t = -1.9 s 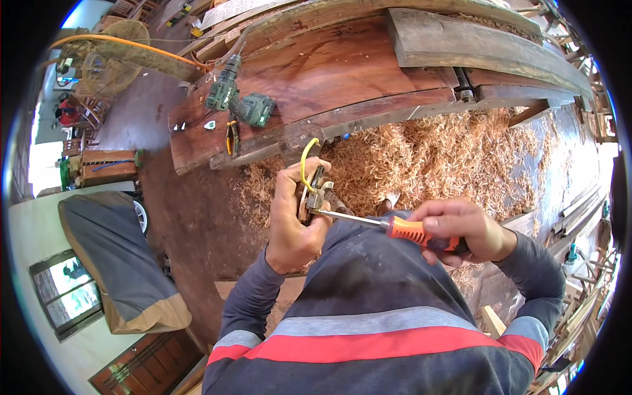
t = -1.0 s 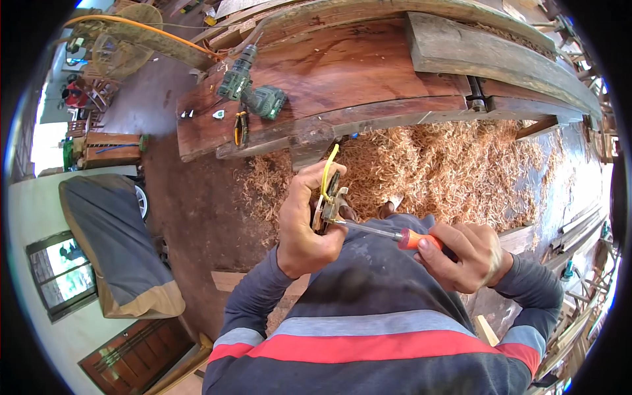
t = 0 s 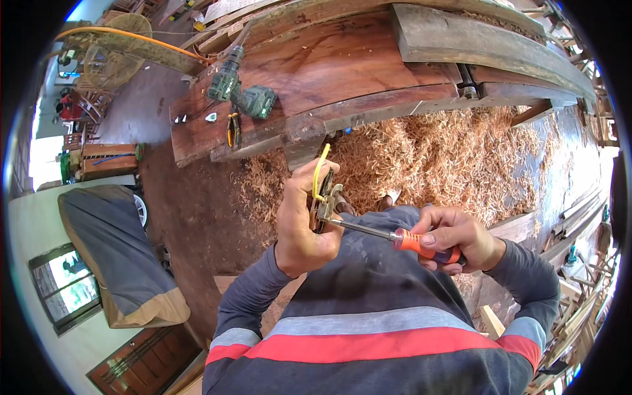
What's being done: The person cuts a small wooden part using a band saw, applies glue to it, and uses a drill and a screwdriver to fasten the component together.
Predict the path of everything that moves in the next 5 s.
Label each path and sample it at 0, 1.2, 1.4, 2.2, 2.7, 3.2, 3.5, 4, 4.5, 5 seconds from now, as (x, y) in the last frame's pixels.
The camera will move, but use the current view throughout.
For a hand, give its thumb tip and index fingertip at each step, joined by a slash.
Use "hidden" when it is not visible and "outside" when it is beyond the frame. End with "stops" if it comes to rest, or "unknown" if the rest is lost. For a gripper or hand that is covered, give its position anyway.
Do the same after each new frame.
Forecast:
orange-handled screwdriver: (400, 239) (407, 238) (407, 235) (411, 247) (414, 250) (422, 242) (429, 238) (418, 231) (410, 245) (404, 251)
curved metal switch part with yellow wire: (324, 201) (328, 200) (332, 200) (342, 206) (340, 210) (348, 205) (358, 208) (348, 193) (346, 204) (351, 195)
left hand: (330, 209)/(328, 168) (328, 211)/(331, 163) (330, 211)/(335, 165) (347, 216)/(350, 174) (340, 215)/(346, 173) (356, 211)/(349, 160) (376, 241)/(358, 156) (337, 186)/(351, 149) (321, 215)/(347, 156) (345, 202)/(356, 153)
right hand: (427, 246)/(417, 232) (427, 258)/(423, 233) (433, 247)/(420, 238) (436, 247)/(420, 251) (431, 267)/(434, 251) (446, 266)/(444, 234) (449, 251)/(450, 230) (443, 247)/(438, 227) (439, 259)/(431, 242) (429, 261)/(410, 253)

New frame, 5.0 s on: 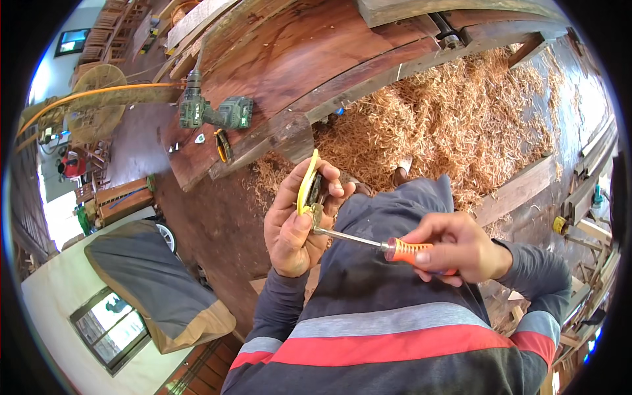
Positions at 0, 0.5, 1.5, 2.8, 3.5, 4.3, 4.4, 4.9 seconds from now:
orange-handled screwdriver: (393, 249) (394, 237) (397, 247) (393, 250) (394, 241) (385, 236) (386, 237) (385, 229)
curved metal switch part with yellow wire: (314, 205) (313, 200) (320, 200) (321, 202) (325, 196) (316, 194) stops
left hand: (305, 217)/(314, 155) (301, 204)/(312, 150) (311, 209)/(318, 147) (303, 206)/(311, 151) (310, 192)/(316, 148) (297, 189)/(309, 151) (303, 191)/(314, 153) (304, 185)/(315, 152)
right hand: (422, 258)/(402, 248) (429, 244)/(418, 235) (422, 270)/(420, 247) (420, 268)/(423, 254) (411, 271)/(418, 239) (410, 261)/(404, 241) (420, 235)/(402, 248) (418, 226)/(401, 242)

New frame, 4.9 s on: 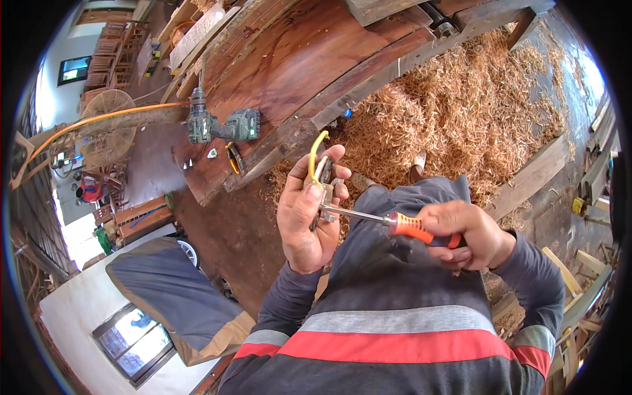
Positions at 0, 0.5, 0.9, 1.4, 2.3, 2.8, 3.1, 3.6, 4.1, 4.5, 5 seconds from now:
orange-handled screwdriver: (395, 223) (390, 217) (384, 223) (372, 225) (430, 138) (400, 103) (371, 111) (356, 120) (377, 113) (389, 112) (390, 101)
curved metal switch part with yellow wire: (324, 192) (323, 178) (320, 176) (309, 176) (334, 175) (368, 156) (346, 170) (324, 179) (339, 161) (325, 166) (331, 165)
left hand: (308, 186)/(317, 152) (308, 169)/(321, 140) (306, 165)/(322, 138) (297, 165)/(306, 137) (337, 239)/(332, 147) (337, 191)/(362, 121) (281, 216)/(325, 131) (247, 207)/(297, 144) (343, 180)/(329, 167) (299, 173)/(303, 173) (330, 192)/(304, 163)
right hand: (428, 217)/(412, 236) (419, 231)/(419, 213) (408, 251)/(410, 229) (395, 248)/(390, 234) (405, 189)/(414, 183) (382, 158)/(394, 153) (360, 169)/(371, 162) (340, 173)/(351, 167) (359, 150)/(371, 155) (359, 163)/(377, 153) (361, 160)/(374, 153)

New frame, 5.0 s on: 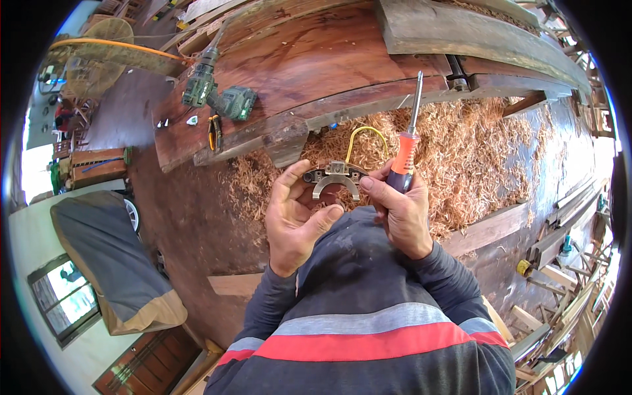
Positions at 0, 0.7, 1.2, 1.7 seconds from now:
left hand: (331, 202)/(310, 165) (325, 207)/(305, 174) (305, 183)/(308, 185) (299, 182)/(304, 182)

